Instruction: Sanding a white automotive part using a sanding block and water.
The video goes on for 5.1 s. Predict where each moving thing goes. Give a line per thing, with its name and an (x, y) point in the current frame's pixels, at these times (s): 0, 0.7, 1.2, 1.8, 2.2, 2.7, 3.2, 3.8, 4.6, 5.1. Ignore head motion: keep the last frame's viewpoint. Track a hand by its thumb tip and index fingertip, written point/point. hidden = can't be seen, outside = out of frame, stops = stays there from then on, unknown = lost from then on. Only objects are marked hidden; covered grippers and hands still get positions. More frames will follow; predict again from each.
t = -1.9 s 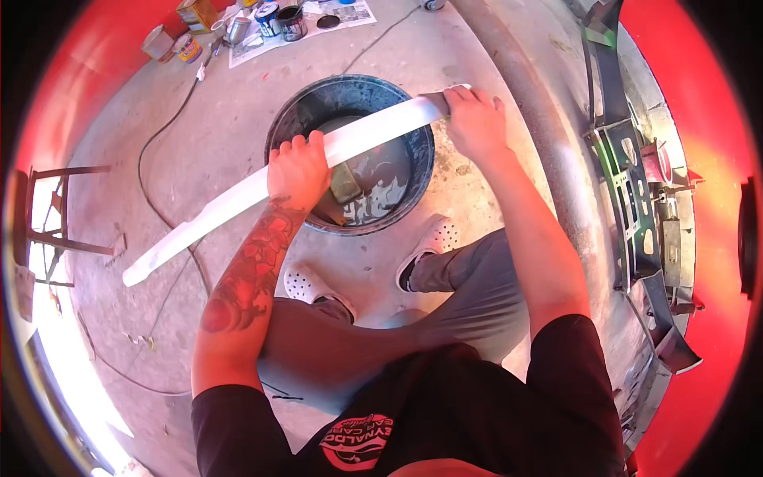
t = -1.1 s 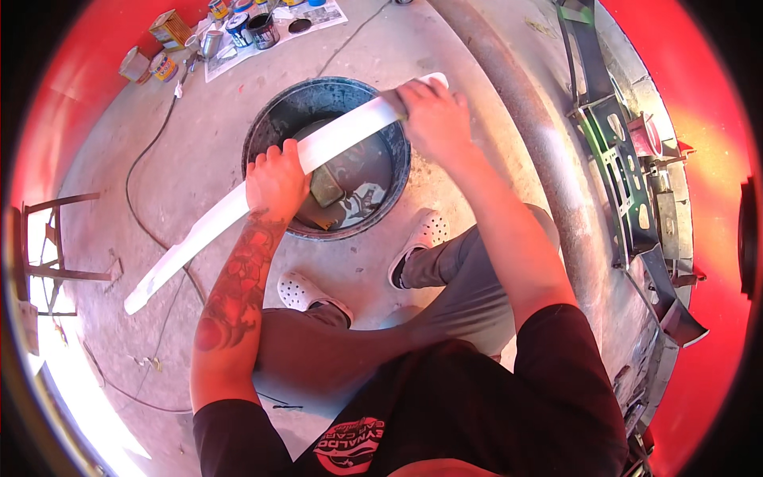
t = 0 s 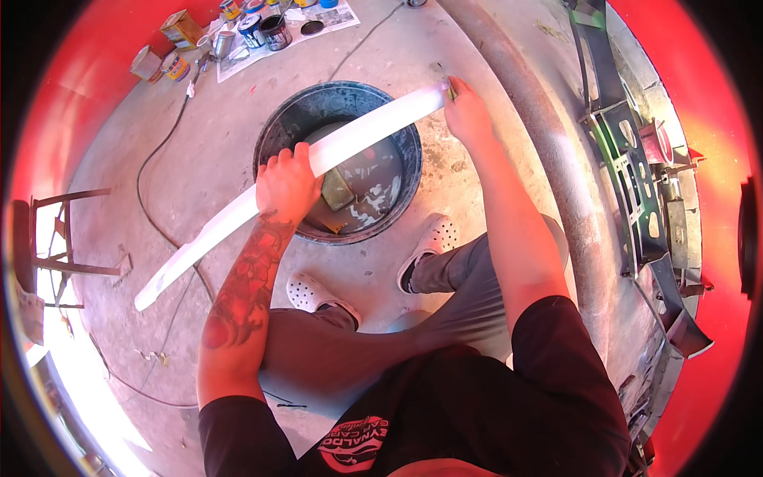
sanding block with dark gray sandpaper: (449, 89) (452, 90) (446, 95) (425, 103) (437, 87) (427, 95) (398, 112) (360, 141) (403, 120) (456, 86)
right hand: (442, 94)/(447, 78) (443, 94)/(450, 80) (445, 101)/(450, 91) (441, 109)/(435, 93) (444, 96)/(442, 89) (438, 103)/(437, 97) (401, 121)/(400, 106) (375, 151)/(365, 123) (414, 138)/(412, 100) (443, 100)/(448, 94)

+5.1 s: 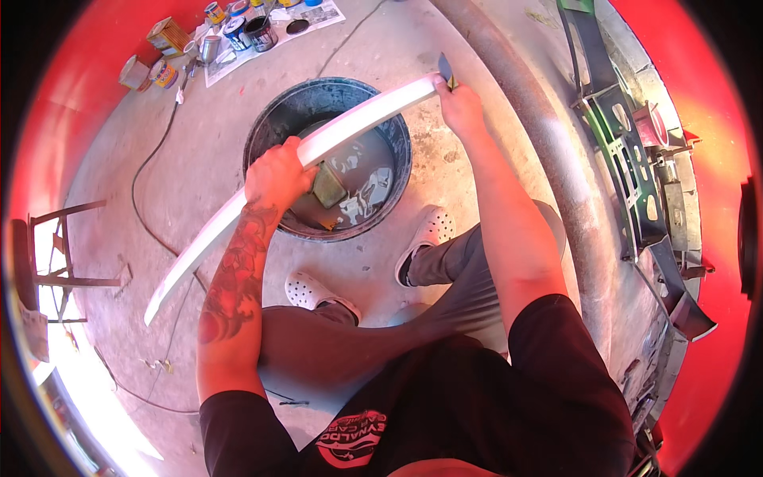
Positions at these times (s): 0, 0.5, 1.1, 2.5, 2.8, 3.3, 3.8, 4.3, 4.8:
sanding block with dark gray sandpaper: (447, 74) (453, 86) (462, 80) (468, 68) (475, 66) (461, 68) (469, 61) (459, 60) (439, 69)
left hand: (312, 169)/(296, 151) (315, 170)/(298, 150) (321, 169)/(304, 153) (333, 162)/(319, 148) stops
right hand: (434, 88)/(439, 83) (446, 84)/(450, 79) (449, 83)/(460, 83) (455, 73)/(467, 75) (463, 69)/(470, 73) (452, 71)/(458, 68) (453, 64)/(463, 67) (448, 66)/(456, 63) (439, 70)/(444, 62)

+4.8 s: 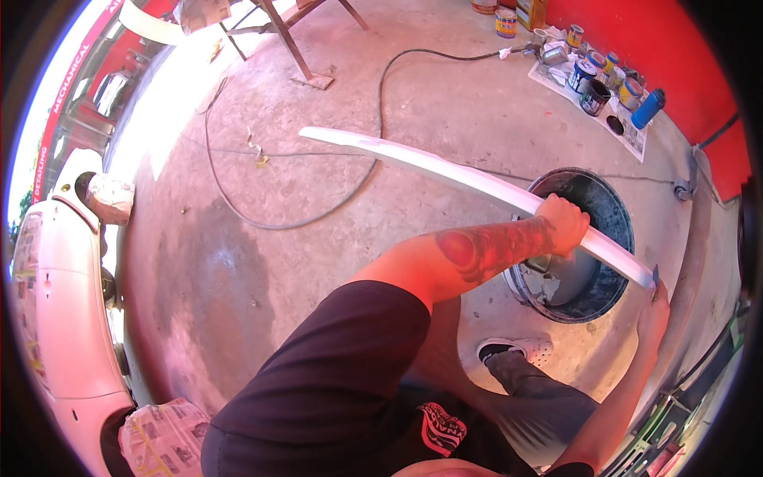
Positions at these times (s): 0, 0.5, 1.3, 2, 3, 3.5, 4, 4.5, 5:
sanding block with dark gray sandpaper: (656, 279) (662, 274) (659, 275) (666, 280) (657, 272) (670, 283) (663, 281) (666, 289) (670, 301)
right hand: (657, 281)/(661, 278) (660, 277)/(663, 276) (656, 277)/(662, 277) (660, 281)/(663, 282) (657, 277)/(661, 275) (662, 282)/(663, 283) (660, 283)/(661, 287) (660, 285)/(659, 292) (663, 293)/(660, 298)

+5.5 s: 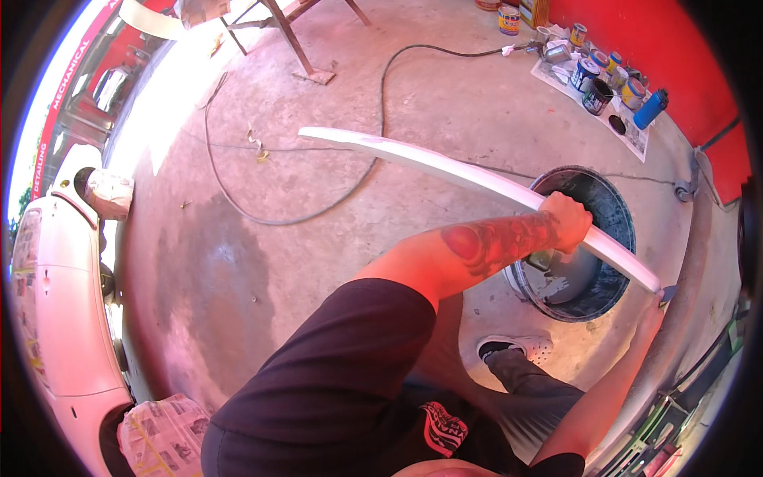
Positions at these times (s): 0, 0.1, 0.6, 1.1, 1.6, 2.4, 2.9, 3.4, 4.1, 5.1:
long curved white automotive trim: (533, 200) (530, 199) (530, 198) (543, 207) (538, 207) (547, 209) stops
sanding block with dark gray sandpaper: (666, 296) (660, 293) (619, 275) (614, 282) (591, 268) (659, 284) (644, 273) (656, 274) (663, 278) (661, 300)
left hand: (568, 246)/(573, 225) (566, 246)/(571, 224) (568, 245)/(568, 225) (570, 250)/(572, 227) (558, 236)/(564, 214) stops
right hand: (658, 291)/(654, 297) (656, 289)/(656, 291) (616, 279)/(637, 263) (608, 288)/(631, 266) (586, 284)/(612, 256) (649, 290)/(657, 284) (641, 276)/(644, 273) (647, 284)/(651, 279) (654, 286)/(654, 285) (654, 292)/(654, 291)

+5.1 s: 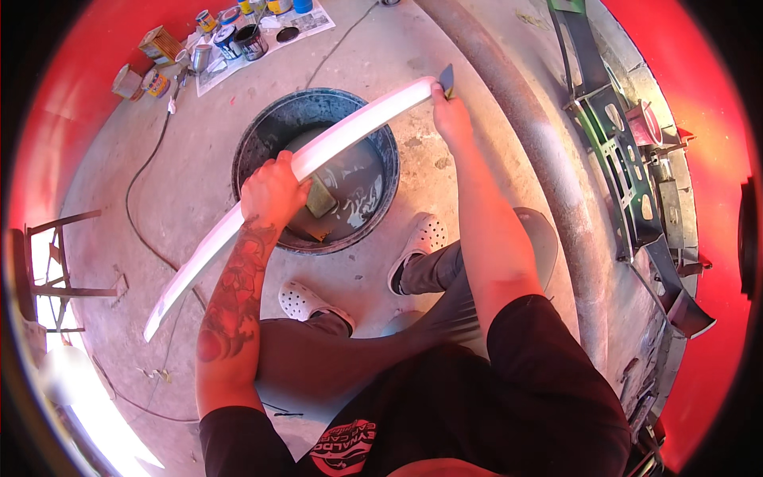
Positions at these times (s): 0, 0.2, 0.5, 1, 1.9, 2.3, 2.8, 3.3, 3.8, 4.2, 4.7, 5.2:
sanding block with dark gray sandpaper: (447, 82) (425, 94) (426, 88) (337, 163) (400, 108) (439, 85) (441, 77) (407, 104) (423, 77) (407, 78) (417, 74) (368, 127)
right hand: (430, 89)/(435, 86) (420, 93)/(426, 88) (423, 87)/(427, 81) (356, 172)/(341, 131) (410, 120)/(410, 91) (433, 91)/(435, 89) (432, 86)/(435, 83) (417, 107)/(411, 82) (422, 90)/(422, 77) (412, 92)/(410, 86) (419, 91)/(417, 81) (380, 138)/(368, 105)

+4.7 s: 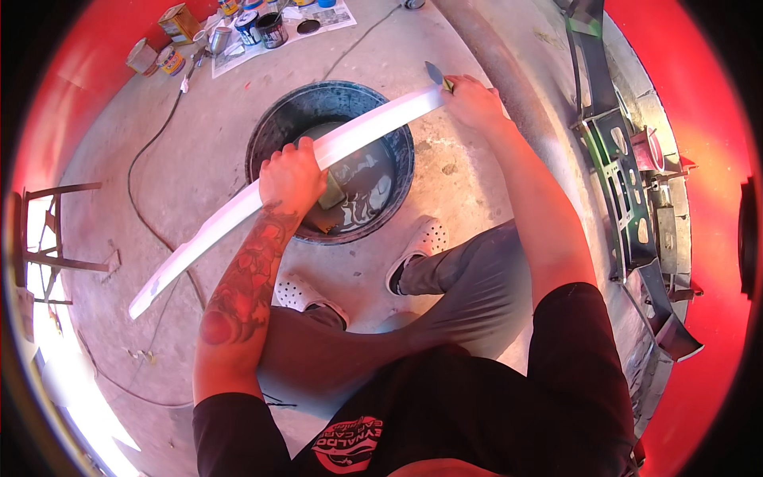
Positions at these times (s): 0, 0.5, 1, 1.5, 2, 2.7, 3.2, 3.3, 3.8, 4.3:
long curved white automotive trim: (287, 169) (284, 171) (277, 171) (283, 166) (282, 179) (244, 205) (224, 206) (217, 209) (231, 191) (236, 195)
sanding block with dark gray sandpaper: (439, 78) (387, 123) (360, 145) (451, 85) (412, 92) (398, 82) (366, 126) (347, 177) (381, 146) (421, 111)
right hand: (440, 94)/(438, 85) (398, 136)/(390, 103) (378, 159)/(369, 123) (447, 91)/(453, 87) (406, 97)/(398, 74) (398, 91)/(397, 74) (364, 129)/(360, 104) (351, 170)/(341, 151) (354, 182)/(355, 182) (412, 136)/(418, 119)

